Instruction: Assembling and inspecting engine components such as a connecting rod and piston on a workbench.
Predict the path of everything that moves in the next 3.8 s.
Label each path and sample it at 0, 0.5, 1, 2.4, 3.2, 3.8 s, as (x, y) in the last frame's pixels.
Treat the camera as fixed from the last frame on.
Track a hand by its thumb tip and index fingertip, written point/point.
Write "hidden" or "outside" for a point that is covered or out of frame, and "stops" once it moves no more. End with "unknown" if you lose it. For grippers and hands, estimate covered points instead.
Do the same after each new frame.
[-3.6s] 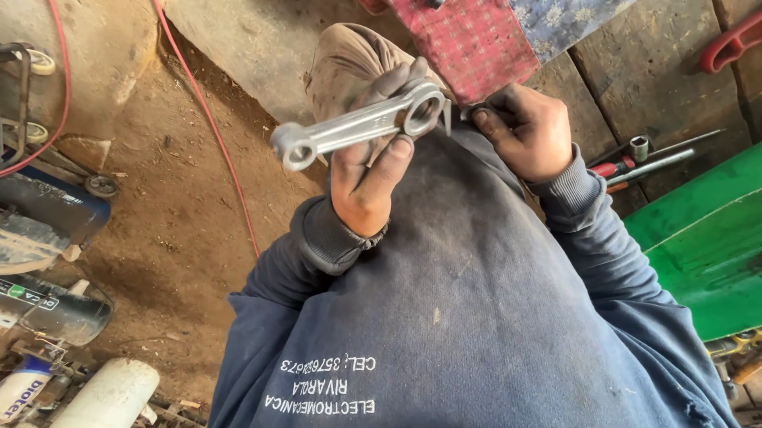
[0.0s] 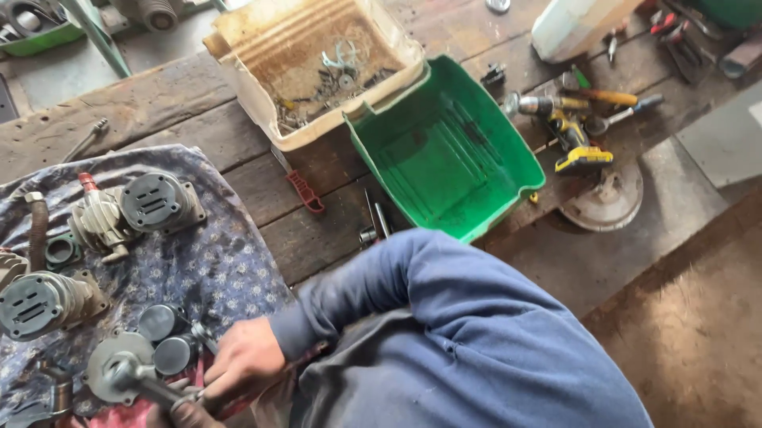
silver connecting rod: hidden hidden (162, 394) (199, 372) (216, 367) (248, 389)
right hand: (233, 416)/(202, 411) (223, 414)/(203, 419) (244, 405)/(219, 409) (260, 392)/(236, 389) (265, 379)/(253, 382) (284, 403)/(282, 402)

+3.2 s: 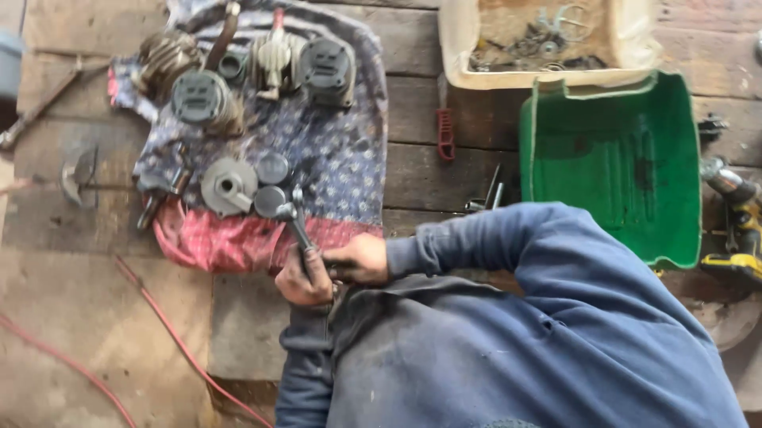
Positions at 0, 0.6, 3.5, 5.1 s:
silver connecting rod: (302, 238) (316, 272) hidden hidden
left hand: (311, 252)/(310, 248) (319, 279)/(318, 274) unknown
right hand: (332, 274)/(320, 269) (336, 304)/(332, 301) (341, 289)/(334, 295) (377, 287)/(371, 294)

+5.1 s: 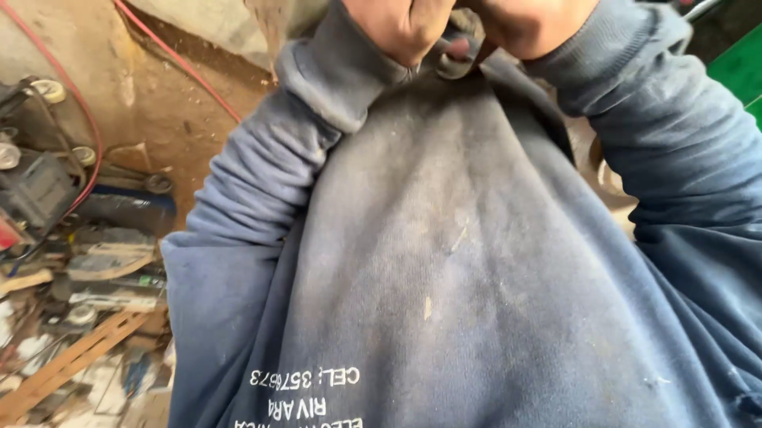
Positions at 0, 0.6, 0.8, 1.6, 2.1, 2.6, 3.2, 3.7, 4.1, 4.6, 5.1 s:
silver connecting rod: hidden (268, 252) (303, 417) outside outside (339, 17) (361, 29) (366, 26) (349, 9) (360, 10) (366, 13)
rolled strip of reddish sandpaper: (457, 50) outside (490, 54) (505, 65) (472, 71) (400, 47) (400, 37) hidden hidden hidden hidden
left hand: (405, 75)/(404, 34) (331, 262)/(377, 148) (387, 402)/(436, 309) (290, 66)/outside (256, 61)/outside (316, 13)/outside (350, 35)/outside (366, 45)/(344, 7) (347, 27)/(367, 18) (352, 27)/(375, 12) (363, 37)/(375, 11)
right hand: outside/(469, 2) outside (493, 46)/(492, 42) (491, 74)/(502, 77) (467, 78)/(482, 68) (387, 78)/(408, 63) (397, 46)/(408, 34) (401, 62)/(430, 56) (398, 55)/(429, 44) (400, 65)/(420, 52) (406, 68)/(440, 53)

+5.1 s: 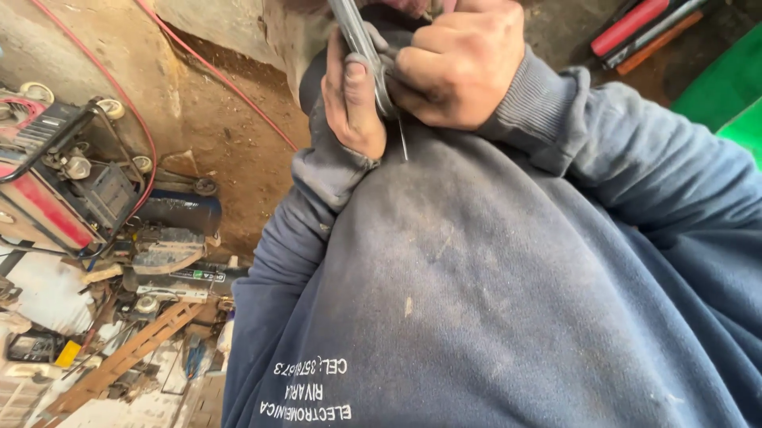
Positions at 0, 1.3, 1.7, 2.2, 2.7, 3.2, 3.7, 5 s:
silver connecting rod: (360, 42) (397, 15) (397, 47) (334, 31) (299, 59) (330, 231) (314, 85) (353, 78)
rolled strip of reddish sandpaper: hidden (427, 57) (433, 69) (514, 27) (467, 66) (468, 70) (533, 46) (503, 33)
left hand: (356, 66)/(370, 37) (401, 55)/(397, 20) (418, 82)/(403, 43) (296, 47)/(363, 33) (285, 100)/(333, 31) (353, 312)/(437, 209) (330, 180)/(377, 100) (333, 96)/(381, 96)
right hand: (401, 89)/(433, 75) (428, 78)/(431, 54) (436, 99)/(454, 91) (501, 52)/(512, 46) (459, 86)/(494, 78) (458, 88)/(492, 74) (495, 61)/(519, 51) (443, 201)/(388, 125)

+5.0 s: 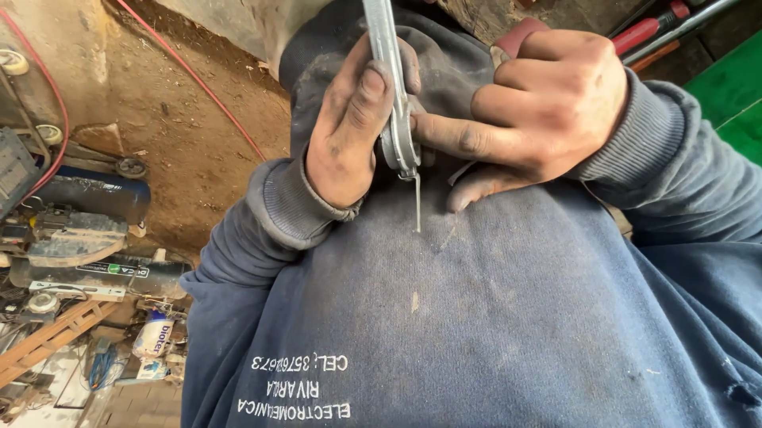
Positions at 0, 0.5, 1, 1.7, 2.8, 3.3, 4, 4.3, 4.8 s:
silver connecting rod: (386, 62) (374, 53) (366, 54) (346, 39) (326, 54) (316, 26) (329, 6) (298, 26) (334, 28)
rolled strip of reddish sandpaper: (514, 43) (521, 160) (518, 89) outside stops
left hand: (371, 77)/(404, 86) (350, 68)/(401, 74) (337, 73)/(391, 60) (357, 71)/(381, 47) (381, 120)/(395, 64) (369, 102)/(380, 34) (369, 79)/(390, 29) (350, 104)/(347, 30) (317, 70)/(378, 52)
right hand: (455, 198)/(415, 116) (513, 219)/(469, 133) (468, 61)/(484, 41) (436, 100)/(398, 84) (448, 141)/(418, 92) (467, 142)/(429, 68) (460, 148)/(454, 92) (460, 138)/(434, 78) (628, 89)/(641, 50)

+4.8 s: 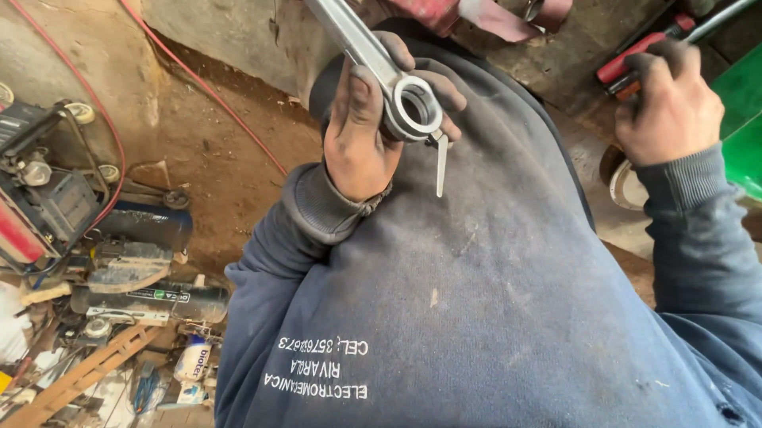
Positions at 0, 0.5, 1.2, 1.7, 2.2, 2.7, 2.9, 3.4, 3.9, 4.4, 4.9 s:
silver connecting rod: (367, 50) (380, 59) (385, 78) (379, 88) (380, 96) (377, 95) (379, 95) (377, 97) (382, 99) (384, 102) (389, 105)
orange-handled file: (626, 90) (626, 90) (626, 90) (618, 152) (532, 243) (514, 241) (512, 239) (510, 236) (523, 236) (522, 236) (528, 238)
left hand: (353, 81)/(401, 70) (355, 80)/(405, 80) (352, 90)/(408, 97) (369, 109)/(408, 105) (383, 148)/(405, 132) (385, 142)/(407, 127) (388, 142)/(410, 125) (389, 145)/(405, 127) (398, 143)/(408, 129) (397, 147)/(412, 133) (401, 147)/(417, 138)
right hand: (636, 105)/(644, 70) (661, 92)/(678, 62) (667, 84)/(664, 80) (537, 156)/(596, 107) (463, 209)/(502, 198) (462, 207)/(493, 206) (461, 209)/(490, 208) (466, 206)/(491, 201) (474, 213)/(494, 205) (472, 213)/(499, 208) (476, 220)/(505, 214)

